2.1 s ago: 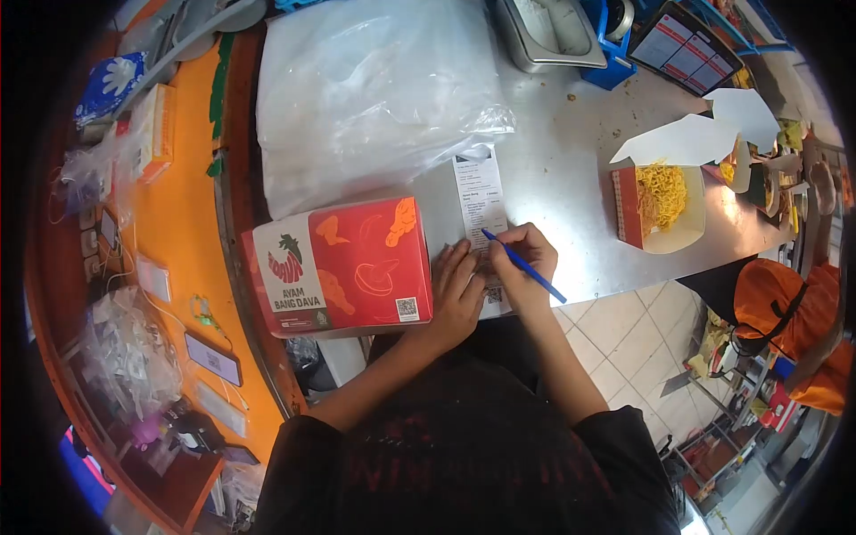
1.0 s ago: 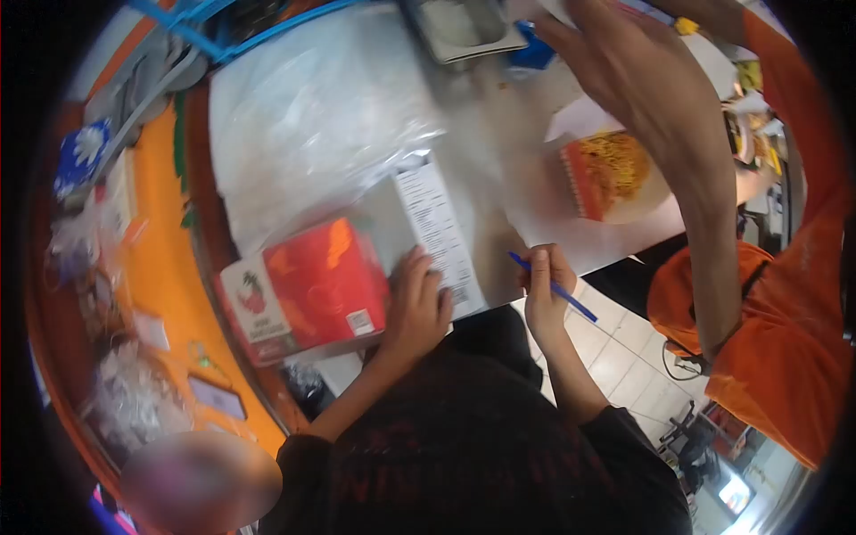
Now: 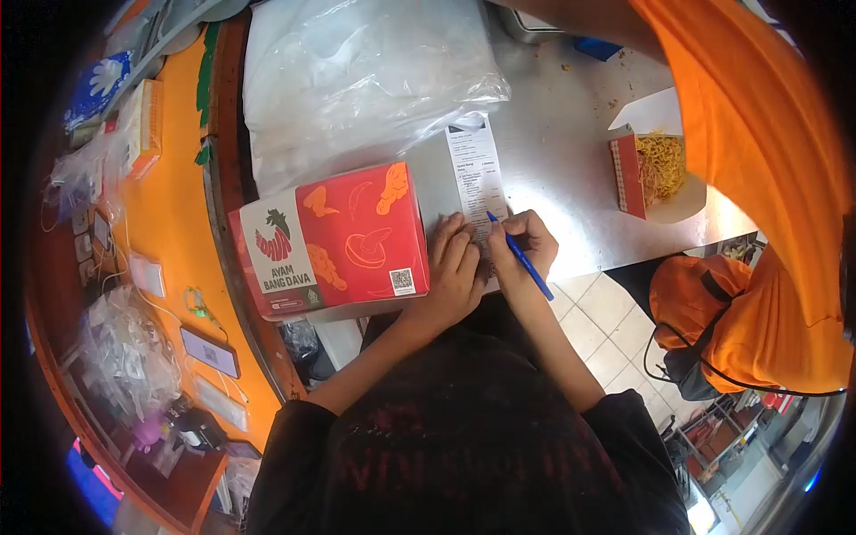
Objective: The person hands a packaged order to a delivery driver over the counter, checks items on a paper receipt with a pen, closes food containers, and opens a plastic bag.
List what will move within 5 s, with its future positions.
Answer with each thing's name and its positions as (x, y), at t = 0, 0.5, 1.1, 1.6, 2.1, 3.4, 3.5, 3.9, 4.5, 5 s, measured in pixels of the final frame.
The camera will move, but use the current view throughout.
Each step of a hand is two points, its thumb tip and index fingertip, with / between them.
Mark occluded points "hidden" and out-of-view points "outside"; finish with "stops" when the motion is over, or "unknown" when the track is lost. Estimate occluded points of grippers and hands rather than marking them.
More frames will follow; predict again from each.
blue pen: (519, 255) (532, 212) (552, 218) stops
white 'joy in every bite' noodle box: (658, 174) (658, 174) (668, 180) (681, 195) (653, 196) (605, 233) (594, 225) (600, 218) (596, 173) (596, 173)
left hand: (480, 270)/(474, 247) (484, 271)/(480, 243) (665, 223)/(660, 140) (664, 102)/(655, 98) (624, 86)/(632, 87) (585, 227)/(548, 206) (568, 220)/(540, 200) (549, 244)/(574, 225) (603, 216)/(607, 214) (607, 224)/(610, 218)
right hand: (498, 223)/(506, 237) (506, 213)/(526, 213) (711, 180)/(703, 175) (727, 157)/(730, 150) (706, 149)/(704, 137) (647, 254)/(642, 246) (633, 254)/(629, 241) (627, 278)/(642, 248) (593, 22)/(585, 29) (662, 81)/(661, 77)

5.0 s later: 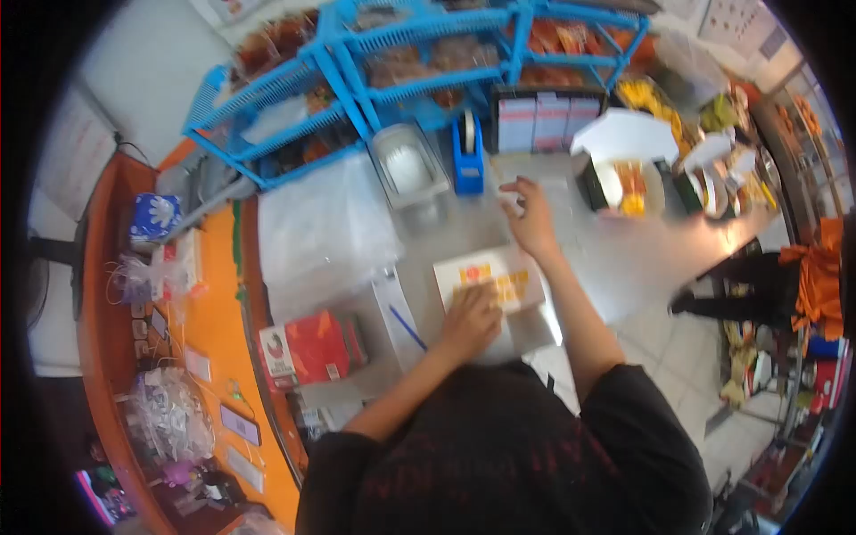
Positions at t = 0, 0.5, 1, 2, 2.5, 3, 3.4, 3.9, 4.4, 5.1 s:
blue pen: (408, 329) (408, 329) (408, 329) (407, 326) (597, 193) (506, 333) (448, 362) (441, 359) (431, 366) (538, 278)
white 'joy in every bite' noodle box: (488, 285) (487, 281) (485, 279) (288, 354) stops
red box with rice and egg: (621, 183) (621, 183) (621, 183) (621, 183) (623, 183) (534, 275) (506, 295) (506, 295) (506, 295) (500, 299)
left hand: (494, 322)/(492, 318) (494, 318)/(504, 300) (481, 319)/(477, 243) (408, 371)/(407, 353) (404, 373)/(403, 354) (405, 372)/(403, 354) (406, 372)/(404, 358) (407, 370)/(401, 363) stops
right hand: (505, 192)/(508, 188) (511, 314)/(556, 282) (569, 275)/(572, 277) (425, 342)/(433, 338) (611, 201)/(613, 199) (503, 325)/(506, 317) (428, 347)/(426, 351) (412, 339)/(419, 347) (405, 345)/(413, 351) (523, 278)/(538, 278)

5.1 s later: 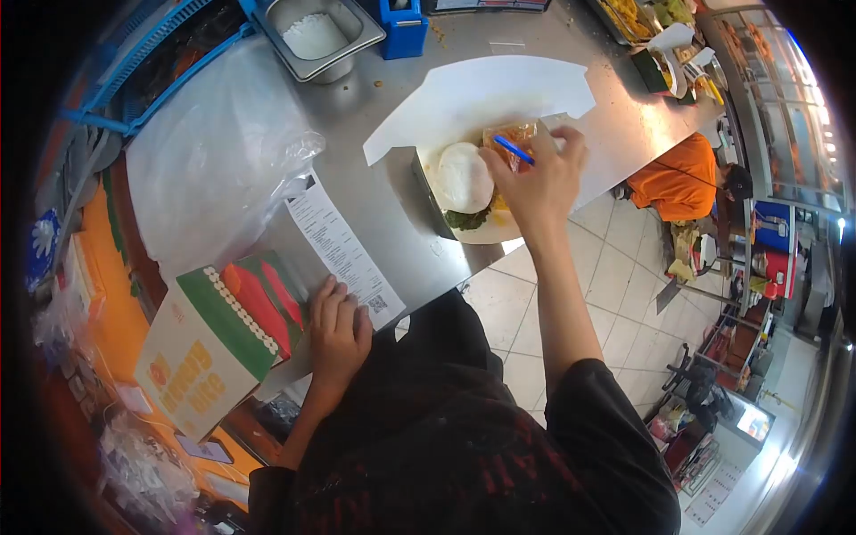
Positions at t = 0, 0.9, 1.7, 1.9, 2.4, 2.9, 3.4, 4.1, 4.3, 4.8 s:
blue pen: (515, 151) (424, 286) (412, 300) (414, 304) (411, 220) stops
red box with rice and egg: (479, 181) (486, 175) (486, 175) (486, 175) (490, 176) (501, 169) (520, 164) (510, 163) (507, 170) (491, 183)
left hand: (359, 310)/(352, 302) (373, 313)/(363, 299) (377, 317)/(361, 303) (376, 318)/(361, 308) (396, 278)/(382, 256) (447, 102)/(452, 95) (465, 147)/(473, 129) (453, 87)/(461, 74) (468, 112)/(473, 107) (452, 190)/(408, 191)
right hand: (507, 148)/(525, 148) (379, 275)/(379, 278) (374, 285)/(386, 292) (372, 290)/(382, 296) (528, 148)/(532, 142) (568, 100)/(554, 82) (584, 134)/(572, 99) (565, 97)/(546, 79) (563, 117)/(548, 112) (544, 177)/(546, 167)

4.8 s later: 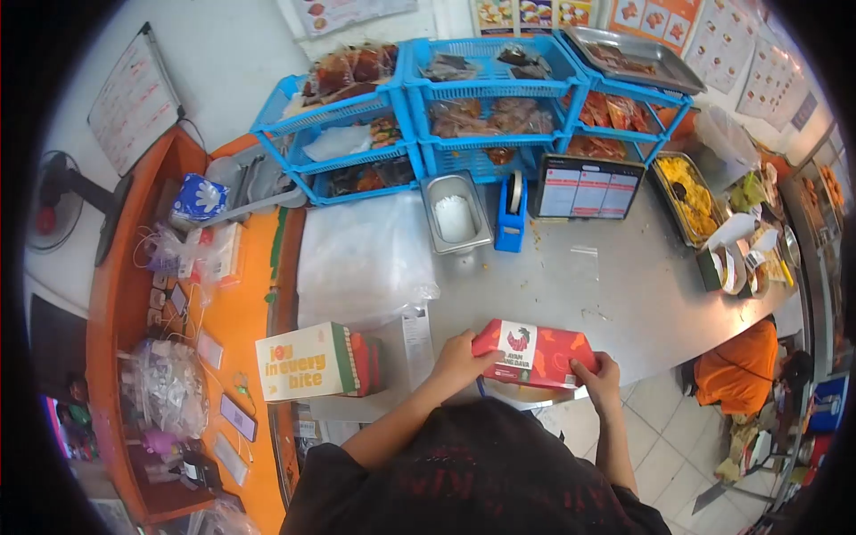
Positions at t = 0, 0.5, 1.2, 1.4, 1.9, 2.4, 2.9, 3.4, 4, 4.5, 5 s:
white 'joy in every bite' noodle box: (305, 361) (305, 361) (305, 361) (305, 361) (305, 361) (305, 361) (305, 361) (305, 361) hidden hidden (323, 354)
red box with rice and egg: (534, 356) (533, 356) (534, 356) (525, 354) (532, 350) (534, 353) (530, 353) (555, 300) stops
red 'Ayam Bang Dava' box stack: (366, 364) (366, 364) (366, 364) (366, 364) (366, 364) (366, 364) (366, 364) (366, 364) hidden hidden (368, 382)
small clear zip bag: (583, 265) (583, 265) (583, 265) (583, 265) (583, 265) (583, 265) (583, 265) (588, 258) (151, 363) hidden hidden
left hand: (500, 352)/(477, 343) (491, 384)/(505, 372) (524, 393)/(528, 384) (529, 390)/(535, 383) (528, 387)/(533, 380) (536, 386)/(541, 377) (543, 385)/(539, 383) (461, 373)/(452, 348) (244, 440)/(238, 436) (217, 439)/(213, 437) (272, 345)/(303, 340)
right hand: (574, 361)/(583, 355) (568, 391)/(574, 364) (545, 325)/(555, 326) (528, 218)/(533, 223) (516, 252)/(521, 258) (550, 390)/(599, 377) (606, 341)/(617, 320) (583, 271)/(587, 269) (161, 377)/(155, 378) (168, 397)/(165, 392) (398, 333)/(401, 339)

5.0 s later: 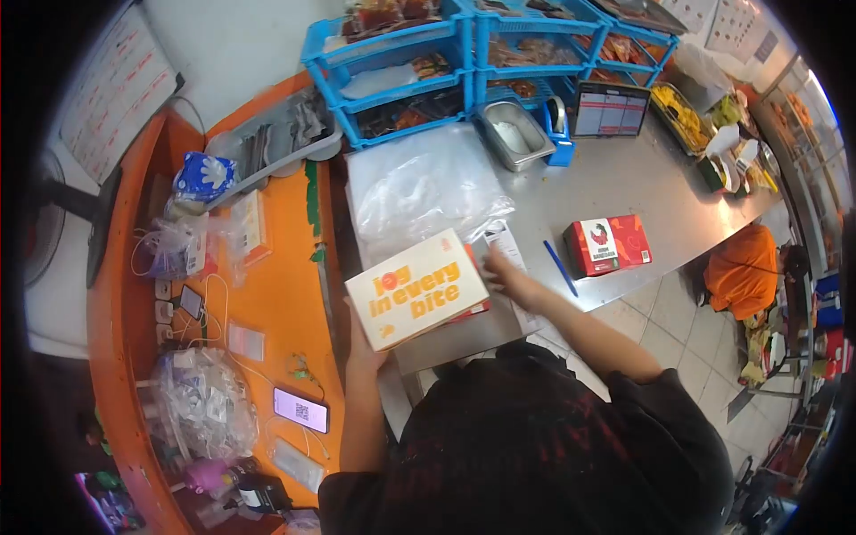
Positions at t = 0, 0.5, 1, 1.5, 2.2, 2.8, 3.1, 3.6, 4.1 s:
white 'joy in every bite' noodle box: (416, 288) (626, 223) (660, 214) (671, 168) stops
red 'Ayam Bang Dava' box stack: (471, 305) (546, 262) (607, 225) (634, 189) stops
large clear plastic bag: hidden hidden hidden hidden (425, 198) (433, 199) (430, 190) (446, 223) (456, 253)
left hand: (345, 299)/(377, 286) (541, 217)/(569, 212) (612, 196)/(596, 211) (490, 186)/(478, 176) (415, 233)/(426, 229) (394, 207)/(416, 194) (385, 189)/(408, 171) (427, 245)/(427, 231) (437, 247)/(426, 230)
right hand: (494, 245)/(482, 261) (660, 219)/(640, 214) (682, 226)/(661, 222) (696, 236)/(695, 234) (452, 252)/(447, 238) (452, 244)/(445, 226) (444, 244)/(443, 236) (457, 288)/(449, 278) (457, 300)/(458, 281)

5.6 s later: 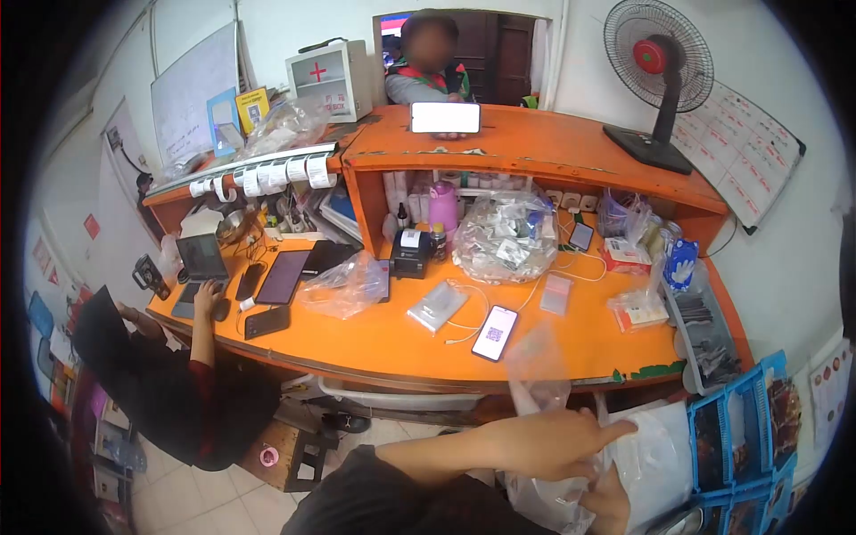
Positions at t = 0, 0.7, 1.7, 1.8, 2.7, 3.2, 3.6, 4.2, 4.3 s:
large clear plastic bag: (546, 421) (516, 340) (393, 285) (397, 292) (287, 276) (288, 260) (277, 262) (279, 247) (283, 247)
left hand: (589, 468)/(632, 424) (520, 272)/(514, 230) (311, 303)/(305, 295) (319, 318)/(316, 311) (229, 322)/(240, 318) (237, 281)/(252, 297) (242, 290)/(249, 304) (218, 293)/(230, 305) (217, 288)/(228, 302)
right hand: (574, 495)/(591, 424) (508, 393)/(506, 394) (504, 272)/(498, 273) (488, 271)/(479, 269) (352, 238)/(352, 246) (339, 233)/(344, 245) (316, 229)/(316, 236) (368, 164)/(380, 169) (382, 164)/(399, 166)

